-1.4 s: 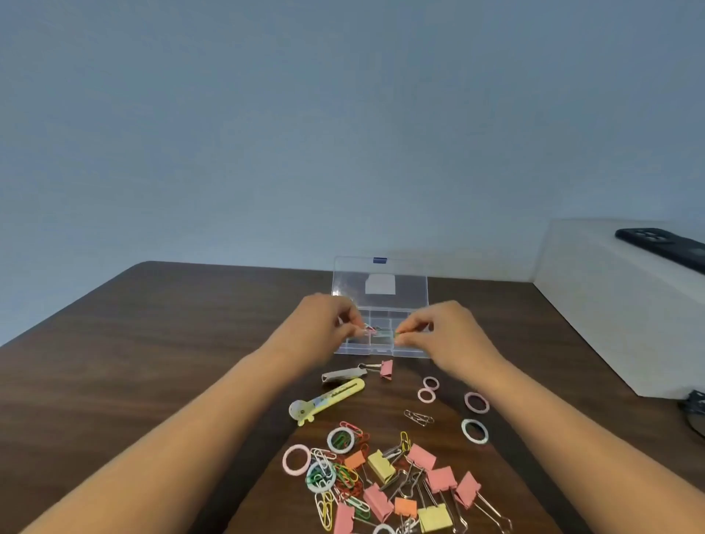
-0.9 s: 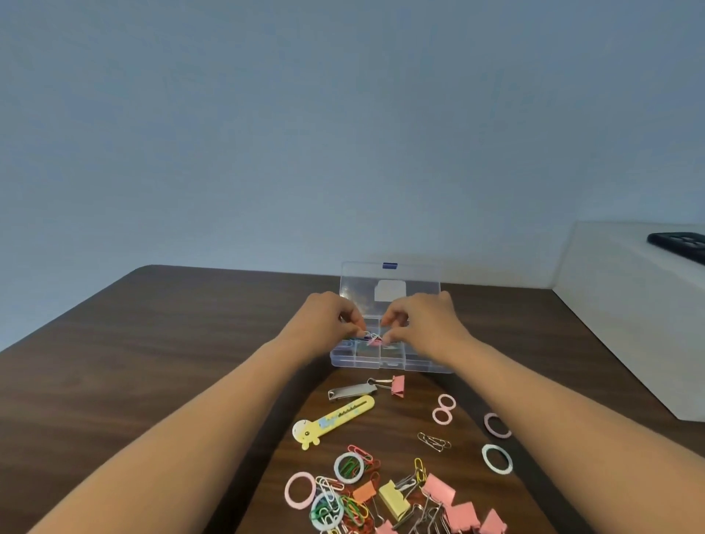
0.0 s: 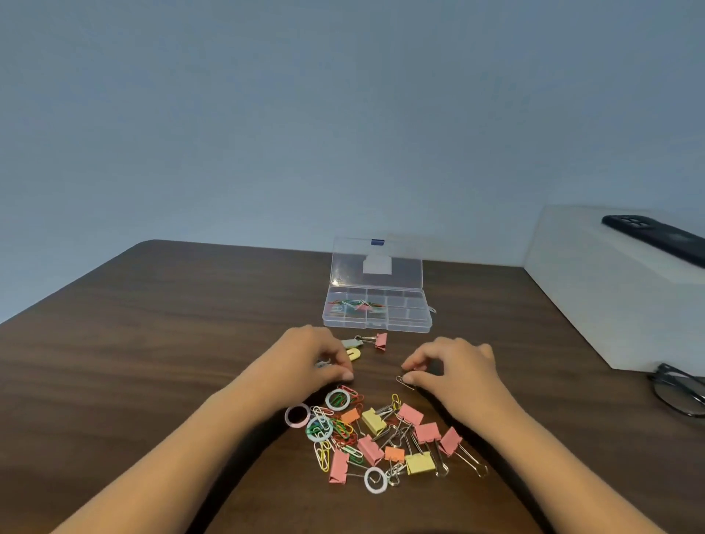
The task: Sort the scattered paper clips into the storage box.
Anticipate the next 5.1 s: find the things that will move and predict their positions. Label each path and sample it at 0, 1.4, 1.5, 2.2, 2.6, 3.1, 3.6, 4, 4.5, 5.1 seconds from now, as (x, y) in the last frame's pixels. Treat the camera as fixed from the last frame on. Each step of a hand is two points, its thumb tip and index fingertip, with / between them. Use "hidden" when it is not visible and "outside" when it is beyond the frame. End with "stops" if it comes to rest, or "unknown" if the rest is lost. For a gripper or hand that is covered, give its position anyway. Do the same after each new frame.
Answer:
pale blue ring: (337, 400) (357, 379) (355, 379) (355, 373) stops
red paper clip: (349, 391) (349, 391) (349, 391) (349, 391) (354, 399) (356, 396) (358, 398) (358, 396) (336, 378) (332, 372)
silver paper clip: (405, 382) (396, 385) (396, 386) (396, 385) (396, 384) (395, 382) (391, 384) (387, 379) hidden hidden
left hand: (356, 372)/(355, 372) (361, 367)/(356, 361) (358, 369)/(355, 366) (365, 412)/(362, 390) (359, 399)/(360, 395) (358, 400)/(357, 385) (359, 397)/(358, 396) (356, 395)/(358, 390) (337, 380)/(337, 378) (326, 373)/(328, 372)
right hand: (398, 363)/(398, 359) (398, 375)/(399, 383) (399, 375)/(399, 383) (400, 374)/(400, 381) (399, 374)/(399, 382) (399, 373)/(399, 378) (394, 374)/(395, 382) (391, 372)/(390, 375) (375, 385)/(363, 379) (359, 385)/(361, 376)

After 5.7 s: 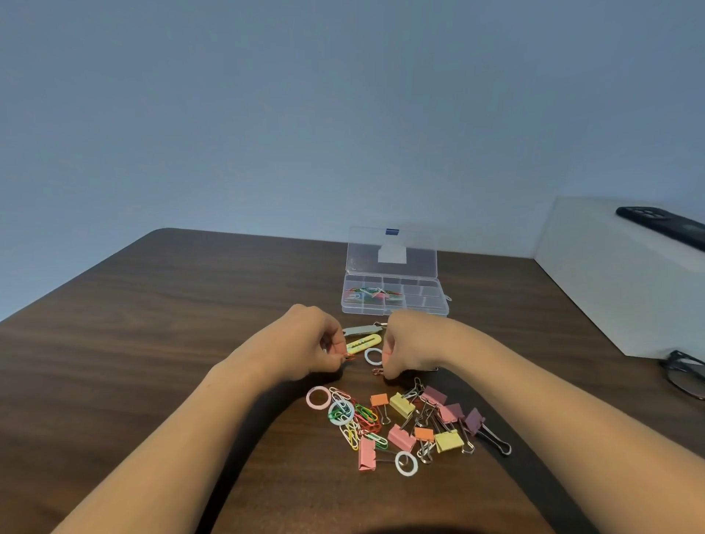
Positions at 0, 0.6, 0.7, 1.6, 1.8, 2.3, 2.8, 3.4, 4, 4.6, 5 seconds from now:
light blue ring: (342, 412) (342, 412) (342, 412) (342, 412) (342, 412) (342, 412) (342, 412) (342, 412) (340, 413) (354, 396) (357, 388)
red paper clip: (349, 357) (351, 357) (352, 357) (362, 332) (369, 278) (370, 286) (371, 289) hidden hidden hidden hidden
red paper clip: (379, 372) (379, 370) (378, 370) (389, 327) (402, 276) (383, 287) (383, 289) hidden hidden hidden hidden
silver paper clip: hidden hidden hidden (426, 368) (426, 368) (426, 368) (426, 368) (426, 368) (416, 371) (374, 384) (375, 387)
left hand: (347, 355)/(347, 355) (350, 356)/(351, 354) (351, 357)/(352, 354) (361, 332)/(363, 332) (369, 283)/(369, 283) (368, 286)/(369, 285) (371, 277)/(380, 273) (377, 359)/(380, 357) (350, 408)/(363, 384) (361, 389)/(366, 383) (364, 392)/(369, 374)
right hand: (381, 372)/(386, 359) (381, 368)/(384, 360) (383, 367)/(385, 362) (391, 333)/(388, 331) (401, 282)/(401, 282) (387, 286)/(385, 287) (388, 274)/(380, 276) (424, 360)/(416, 350) (415, 367)/(419, 369) (381, 376)/(371, 375) (376, 400)/(367, 382)

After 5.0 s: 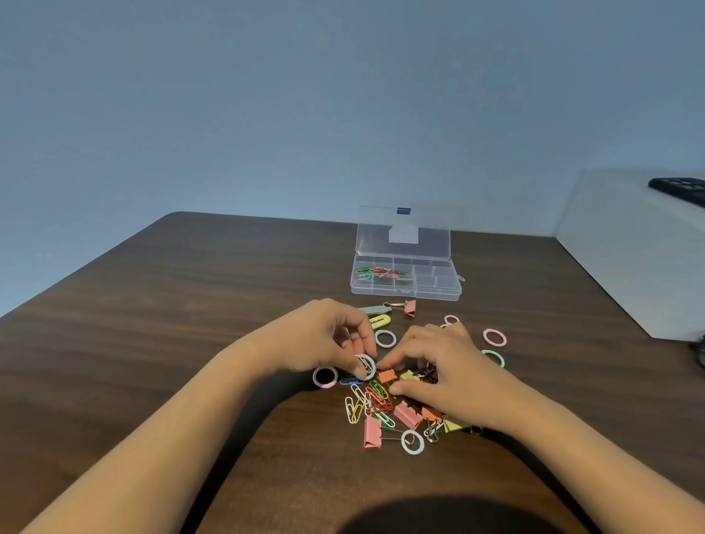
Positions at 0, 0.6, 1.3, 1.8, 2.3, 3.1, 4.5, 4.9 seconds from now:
light blue ring: (363, 367) (357, 363) (359, 352) stops
orange binder clip: (387, 375) (412, 373) (418, 369) stops
bunch of white and yellow paper clips: (357, 405) (357, 405) (357, 405) (364, 400) (369, 390) (376, 375) (386, 305) (370, 288)
bunch of red and green paper clips: (379, 396) (379, 396) (379, 396) (378, 384) (384, 381) (387, 370) (412, 333) (413, 298)
left hand: (370, 371)/(376, 354) (371, 367)/(371, 346) (366, 354)/(374, 336) (366, 404)/(373, 353) (373, 384)/(387, 348) (376, 369)/(377, 364) (380, 305)/(388, 310) (367, 276)/(378, 276)
right hand: (382, 379)/(373, 361) (404, 365)/(403, 363) (370, 370)/(367, 353) (360, 388)/(374, 361) (361, 396)/(375, 358) (379, 370)/(384, 356) (406, 333)/(405, 333) (412, 297)/(407, 294)

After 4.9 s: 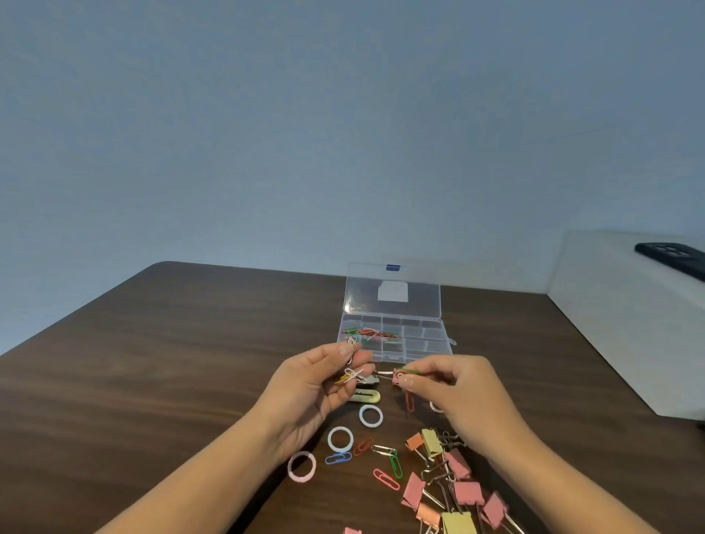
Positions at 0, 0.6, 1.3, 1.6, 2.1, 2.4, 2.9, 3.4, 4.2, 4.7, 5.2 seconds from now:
orange binder clip: (414, 442) (414, 442) (414, 442) (414, 442) (414, 442) (414, 442) (414, 442) (414, 442) (393, 427) (391, 421) (391, 421)
yellow binder clip: (432, 443) (432, 443) (432, 443) (432, 443) (432, 443) (432, 443) (432, 443) (432, 443) (455, 424) stops
pink binder clip: (456, 464) (456, 464) (456, 464) (456, 464) (456, 464) (456, 464) (456, 464) (456, 464) (456, 464) (450, 459) (464, 412)
bunch of white and yellow paper clips: (352, 366) (363, 307) (374, 325) (374, 330) (359, 335) stops
bunch of red and green paper clips: (400, 378) (388, 305) (383, 327) (381, 333) stops
left hand: (350, 351)/(362, 349) (368, 297)/(374, 301) (380, 325)/(384, 321) (372, 326)/(381, 320) (356, 326)/(373, 322) (353, 321)/(370, 316) (377, 393)/(382, 386) (365, 429)/(376, 408) (397, 430)/(410, 414) (365, 435)/(372, 418) (376, 448)/(394, 435)
right hand: (398, 375)/(394, 371) (381, 302)/(381, 306) (382, 319)/(380, 316) (377, 320)/(379, 321) (385, 322)/(382, 326) (389, 321)/(382, 324) (425, 376)/(418, 374) (438, 426)/(430, 420) (443, 420)/(441, 399) (447, 473)/(439, 443) (456, 412)/(462, 400)

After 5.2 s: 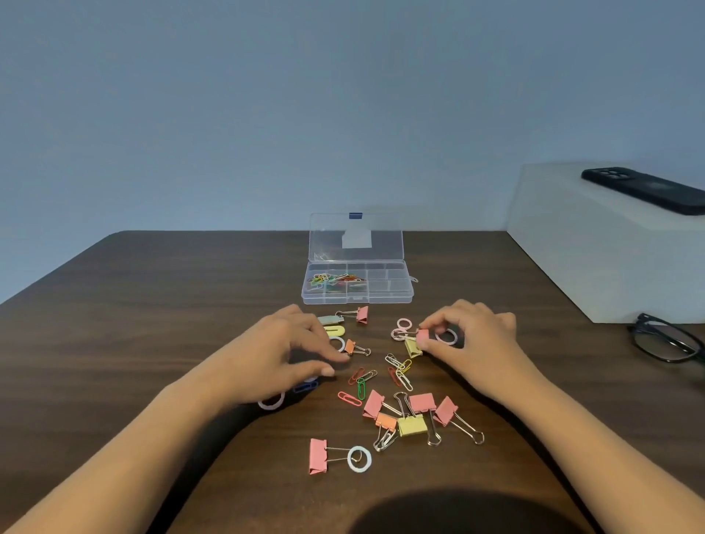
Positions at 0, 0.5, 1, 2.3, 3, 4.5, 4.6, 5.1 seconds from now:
light blue ring: (309, 373) (309, 373) (346, 364) (331, 363) stops
pink binder clip: (423, 337) hidden hidden hidden hidden (412, 327) stops
small bunch of green and white paper clips: (363, 382) (363, 382) (363, 382) (368, 365) (364, 370) (376, 361) (374, 361) (366, 354)
small bunch of mixed-color paper clips: (399, 371) (393, 371) (386, 371) (383, 367) (376, 379) (387, 362) (385, 361) (381, 357)
left hand: (338, 371)/(354, 359) (319, 390)/(320, 375) (337, 365)/(334, 356) (366, 363)/(378, 343) (362, 370)/(363, 362) (381, 360)/(382, 354) (379, 359)/(381, 354) (362, 364)/(356, 361)
right hand: (412, 334)/(418, 324) (395, 373)/(396, 367) (391, 363)/(389, 360) (378, 357)/(375, 342) (362, 387)/(364, 379) (378, 362)/(383, 348) (377, 360)/(381, 354) (375, 349)/(370, 347)

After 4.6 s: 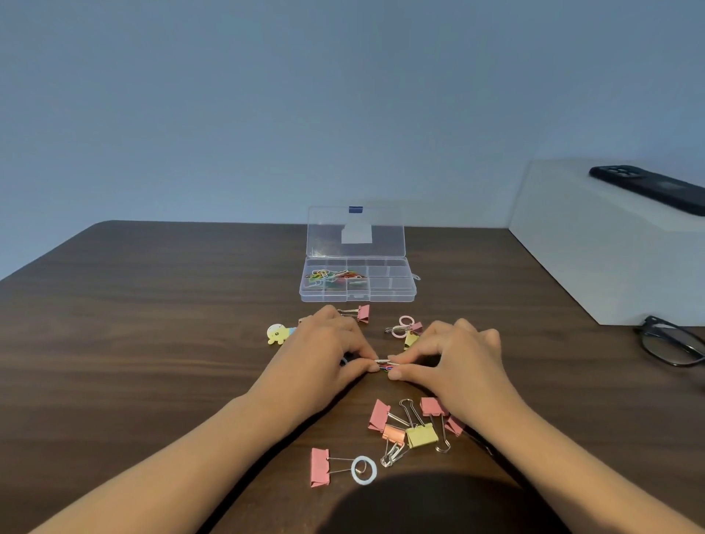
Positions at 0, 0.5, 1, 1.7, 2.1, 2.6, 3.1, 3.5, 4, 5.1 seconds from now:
light blue ring: (332, 366) (332, 366) (332, 366) (332, 366) (332, 366) (332, 366) (332, 366) (332, 366) (305, 366) (293, 374)
small bunch of green and white paper clips: (377, 363) (368, 356) (352, 335) (330, 262) (334, 273) (336, 275) (336, 275) hidden hidden hidden
small bunch of mixed-color paper clips: (389, 364) (385, 360) (403, 341) (349, 259) (348, 272) (347, 274) (350, 274) hidden hidden hidden
left hand: (383, 363)/(384, 356) (363, 367)/(358, 364) (352, 332)/(351, 340) (330, 259)/(329, 263) (335, 264)/(337, 257) (336, 261)/(343, 253) (315, 274)/(331, 260) (328, 342)/(325, 337) (309, 372)/(304, 367) (296, 382)/(300, 360)
right hand: (380, 363)/(384, 357) (379, 352)/(373, 349) (396, 340)/(390, 342) (345, 251)/(349, 261) (345, 262)/(348, 260) (349, 261)/(349, 264) (341, 332)/(339, 329) (333, 355)/(338, 347) (347, 349)/(351, 349) (352, 359)/(353, 357)

